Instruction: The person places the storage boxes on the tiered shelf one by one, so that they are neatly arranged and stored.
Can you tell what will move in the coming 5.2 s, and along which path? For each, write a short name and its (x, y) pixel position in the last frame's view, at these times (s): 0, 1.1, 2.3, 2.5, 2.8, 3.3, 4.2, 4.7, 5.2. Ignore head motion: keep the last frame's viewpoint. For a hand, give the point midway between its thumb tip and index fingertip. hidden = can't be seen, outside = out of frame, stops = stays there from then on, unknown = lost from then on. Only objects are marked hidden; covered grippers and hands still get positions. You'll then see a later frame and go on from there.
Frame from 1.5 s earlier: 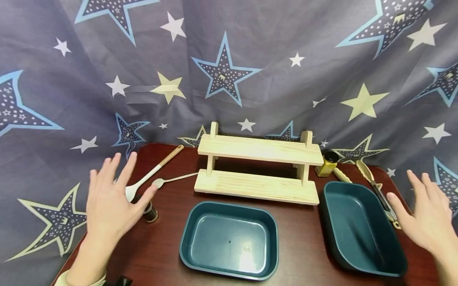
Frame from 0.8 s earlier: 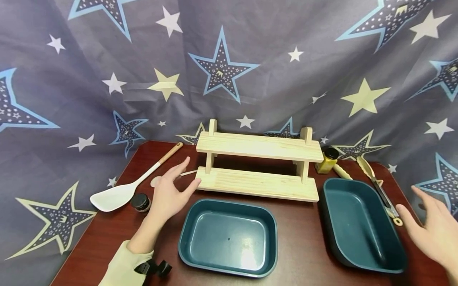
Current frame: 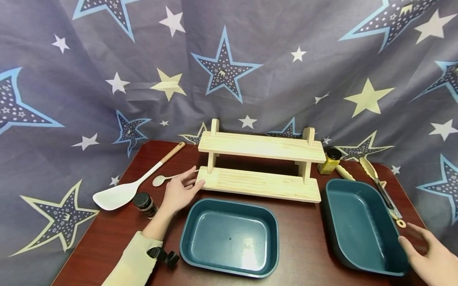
teal plastic storage box: (364, 227) (363, 227) hidden hidden (368, 173) (347, 164) (318, 153) (303, 146) (287, 145)
right hand: (400, 231) (395, 246) unknown

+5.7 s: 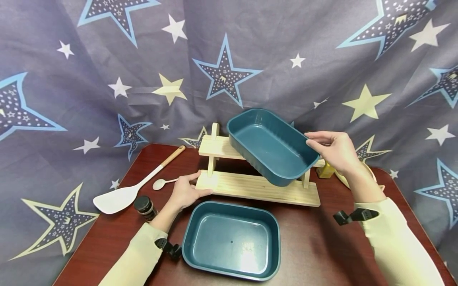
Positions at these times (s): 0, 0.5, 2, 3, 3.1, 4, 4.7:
teal plastic storage box: (273, 147) (265, 146) stops
right hand: (300, 138) (290, 137) (297, 143) stops

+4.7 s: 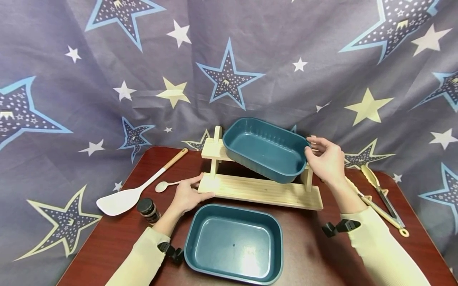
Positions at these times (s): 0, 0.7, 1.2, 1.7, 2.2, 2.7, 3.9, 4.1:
right hand: (301, 142) (301, 139) (300, 142) (301, 138) (301, 144) (302, 141) (295, 148) (294, 149)

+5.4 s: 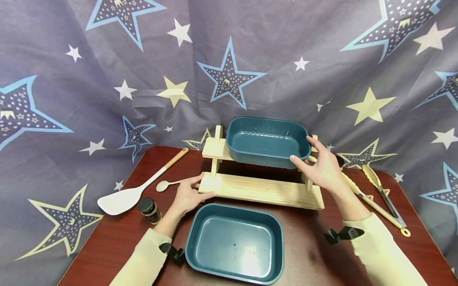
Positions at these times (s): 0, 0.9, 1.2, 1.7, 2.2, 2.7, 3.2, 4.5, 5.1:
right hand: (294, 146) (295, 145) (295, 145) (299, 144) (311, 151) (302, 182) (284, 210) (268, 221) (269, 220)

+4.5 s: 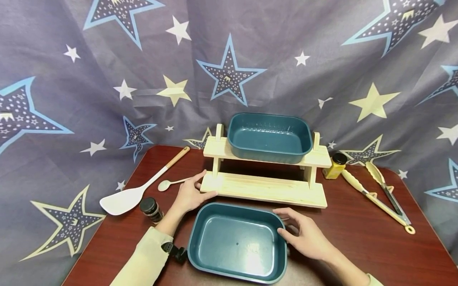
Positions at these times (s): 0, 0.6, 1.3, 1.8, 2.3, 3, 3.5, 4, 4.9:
teal plastic storage box: (238, 242) (240, 244) (254, 232) (266, 216) (266, 199) (265, 192) (265, 188) stops
right hand: (270, 220) (271, 219) (288, 209) (299, 196) (299, 184) (298, 177) (298, 173) (299, 173) (297, 180)

